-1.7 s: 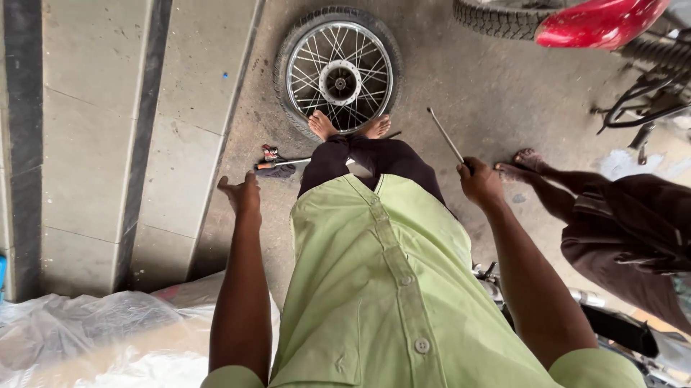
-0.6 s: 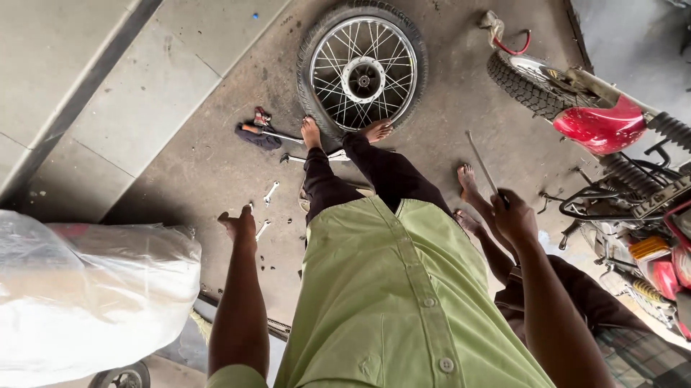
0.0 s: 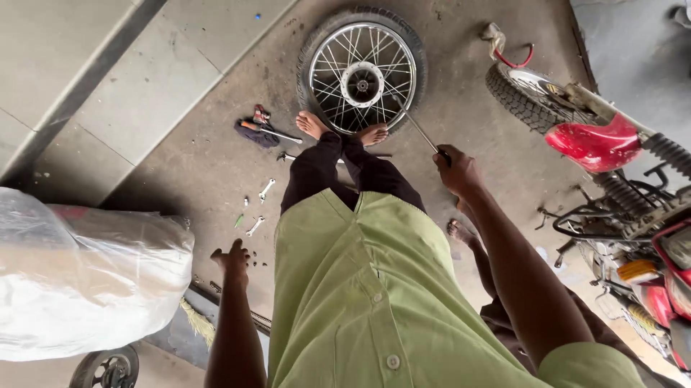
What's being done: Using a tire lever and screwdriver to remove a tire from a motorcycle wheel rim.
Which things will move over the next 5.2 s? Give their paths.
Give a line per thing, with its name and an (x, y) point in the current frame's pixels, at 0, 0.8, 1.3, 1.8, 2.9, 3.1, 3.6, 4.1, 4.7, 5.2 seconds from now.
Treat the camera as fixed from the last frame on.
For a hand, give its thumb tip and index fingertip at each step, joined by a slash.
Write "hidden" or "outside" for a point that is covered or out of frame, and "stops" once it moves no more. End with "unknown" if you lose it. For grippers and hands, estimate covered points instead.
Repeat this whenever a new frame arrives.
black-handled screwdriver: (423, 133) (466, 185) (458, 132) (404, 127) (378, 104) (391, 101) (427, 90) (377, 106) (352, 134) (351, 133)
left hand: (242, 238)/(221, 243) (251, 177)/(226, 177) (248, 246)/(234, 253) (267, 250)/(254, 258) (312, 285)/(306, 293) (306, 284)/(298, 292) (290, 233)/(275, 241) (291, 244)/(281, 254) (304, 142)/(299, 144) (307, 131)/(301, 129)
right hand: (437, 157)/(440, 150) (474, 204)/(478, 199) (468, 151)/(473, 144) (420, 145)/(427, 136) (395, 111)/(401, 99) (407, 110)/(414, 100) (442, 100)/(449, 96) (391, 112)/(395, 103) (361, 136)/(365, 137) (357, 132)/(361, 132)

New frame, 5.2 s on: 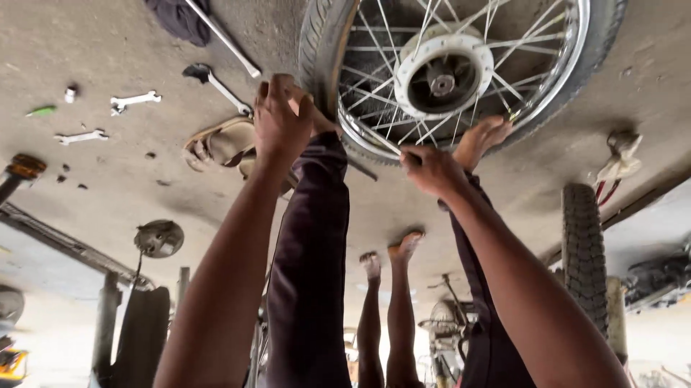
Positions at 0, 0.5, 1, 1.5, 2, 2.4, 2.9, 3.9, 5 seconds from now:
black-handled screwdriver: (387, 143) (386, 157) (395, 164) (381, 183) (387, 178) (374, 187) (395, 165) (361, 204) (345, 194)
spoked motorcycle wheel with tire: (444, 67) (440, 83) (440, 97) (443, 91) (438, 98) (433, 96) (434, 96) (434, 103) (423, 105)
left hand: (305, 99)/(292, 84) (333, 88)/(292, 45) (340, 96)/(299, 41) (348, 98)/(301, 56) (337, 101)/(298, 51) (333, 94)/(290, 49) (331, 99)/(292, 61) (339, 97)/(299, 60) (329, 108)/(289, 62)
right hand: (404, 157)/(404, 151) (409, 171)/(405, 167) (415, 173)/(411, 170) (400, 202)/(398, 188) (407, 198)/(408, 196) (394, 213)/(387, 200) (424, 172)/(417, 170) (373, 221)/(373, 205) (350, 222)/(358, 205)

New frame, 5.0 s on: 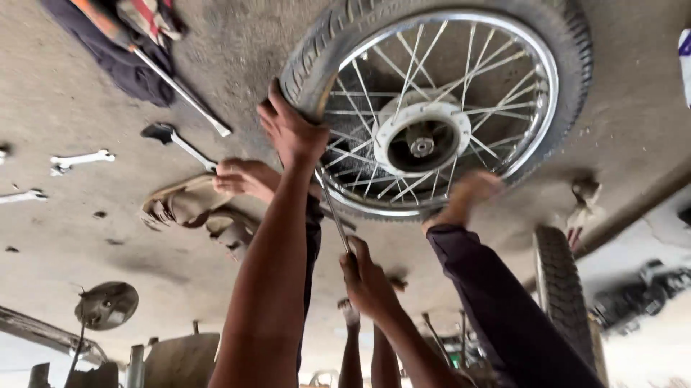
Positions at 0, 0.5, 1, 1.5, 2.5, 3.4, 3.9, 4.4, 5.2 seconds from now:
black-handled screwdriver: (338, 223) (365, 216) (387, 186) (378, 188) (332, 213) (311, 184) (345, 209) (368, 192) (327, 211)
spoked motorcycle wheel with tire: (423, 123) (430, 113) (439, 113) (435, 99) (430, 103) (423, 108) (425, 118) (423, 125) (398, 127)
left hand: (317, 127)/(271, 75) (313, 121)/(259, 76) (316, 127)/(265, 80) (314, 118)/(266, 77) (314, 129)/(263, 89) (314, 130)/(253, 73) (317, 130)/(264, 66) (318, 129)/(267, 71) (296, 132)/(253, 84)
right hand: (345, 255)/(352, 234) (381, 240)/(376, 217) (416, 192)/(402, 185) (404, 201)/(394, 195) (336, 258)/(343, 228) (292, 214)/(315, 190) (357, 235)/(355, 222) (396, 191)/(382, 187) (352, 234)/(347, 219)

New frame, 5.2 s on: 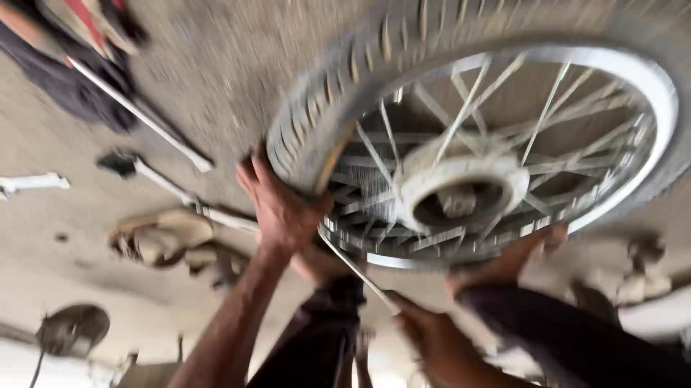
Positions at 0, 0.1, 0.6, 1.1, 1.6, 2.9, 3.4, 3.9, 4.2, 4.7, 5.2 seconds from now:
black-handled screwdriver: (367, 280) (354, 278) (335, 279) (302, 272) (304, 249) (347, 268) (370, 230) (368, 225) (347, 235) (321, 267) (298, 256)
spoked motorcycle wheel with tire: (464, 175) (453, 169) (459, 97) stops
left hand: (321, 189)/(258, 133) (319, 192)/(260, 140) (321, 243)/(279, 217) (313, 222)/(317, 243) (318, 219)/(309, 236) (323, 201)/(336, 206) (296, 210)/(324, 219) (281, 214)/(314, 218) (272, 193)/(295, 214) (240, 185)/(248, 184) (263, 182)/(278, 200)
right hand: (405, 314)/(392, 286) (376, 335)/(371, 297) (336, 342)/(344, 293) (269, 361)/(300, 328) (239, 349)/(260, 339) (356, 324)/(360, 295) (405, 256)/(410, 250) (393, 234)/(396, 223) (362, 259)/(368, 250) (308, 318)/(322, 291) (279, 320)/(292, 300)

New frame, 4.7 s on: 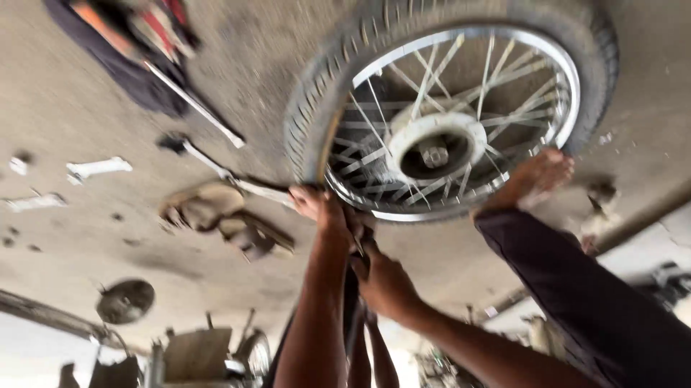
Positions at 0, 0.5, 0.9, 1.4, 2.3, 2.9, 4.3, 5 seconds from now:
black-handled screwdriver: (355, 237) (333, 237) hidden hidden hidden hidden hidden (367, 226)
left hand: (302, 185)/(303, 186) (311, 185)/(320, 198) (331, 185)/(330, 205) (336, 189)/(334, 210) (324, 196)/(323, 185) (332, 193)/(328, 190) (318, 201)/(322, 192) (356, 204)/(355, 203)
right hand: (353, 259)/(359, 248) (318, 283)/(327, 270) (291, 275)/(312, 249) (274, 281)/(284, 262) (270, 239)/(279, 237) (277, 214)/(301, 194) (308, 237)/(315, 219) (392, 256)/(384, 246)

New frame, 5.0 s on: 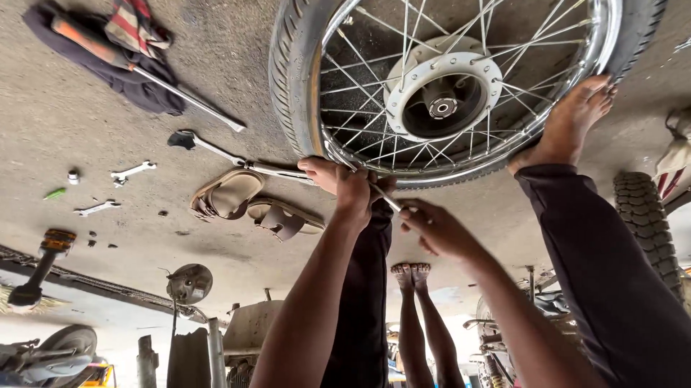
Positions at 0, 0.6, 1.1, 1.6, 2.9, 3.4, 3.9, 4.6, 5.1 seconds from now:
black-handled screwdriver: (378, 190) (387, 176) (389, 173) (392, 174) (384, 160) (391, 166) (385, 165) (385, 176) (394, 182)
left hand: (364, 169)/(362, 168) (367, 159)/(364, 159) (367, 156)/(364, 155) (317, 163)/(341, 167) (309, 140)/(329, 155) (338, 135)/(334, 156) (333, 132)/(333, 151) (338, 134)/(337, 146) (336, 134)/(339, 135)
right hand: (407, 218)/(400, 208) (417, 199)/(417, 187) (423, 190)/(419, 177) (430, 189)/(425, 178) (429, 184)/(428, 178) (438, 188)/(435, 177) (423, 175)/(413, 163) (426, 192)/(422, 191) (445, 193)/(441, 185)

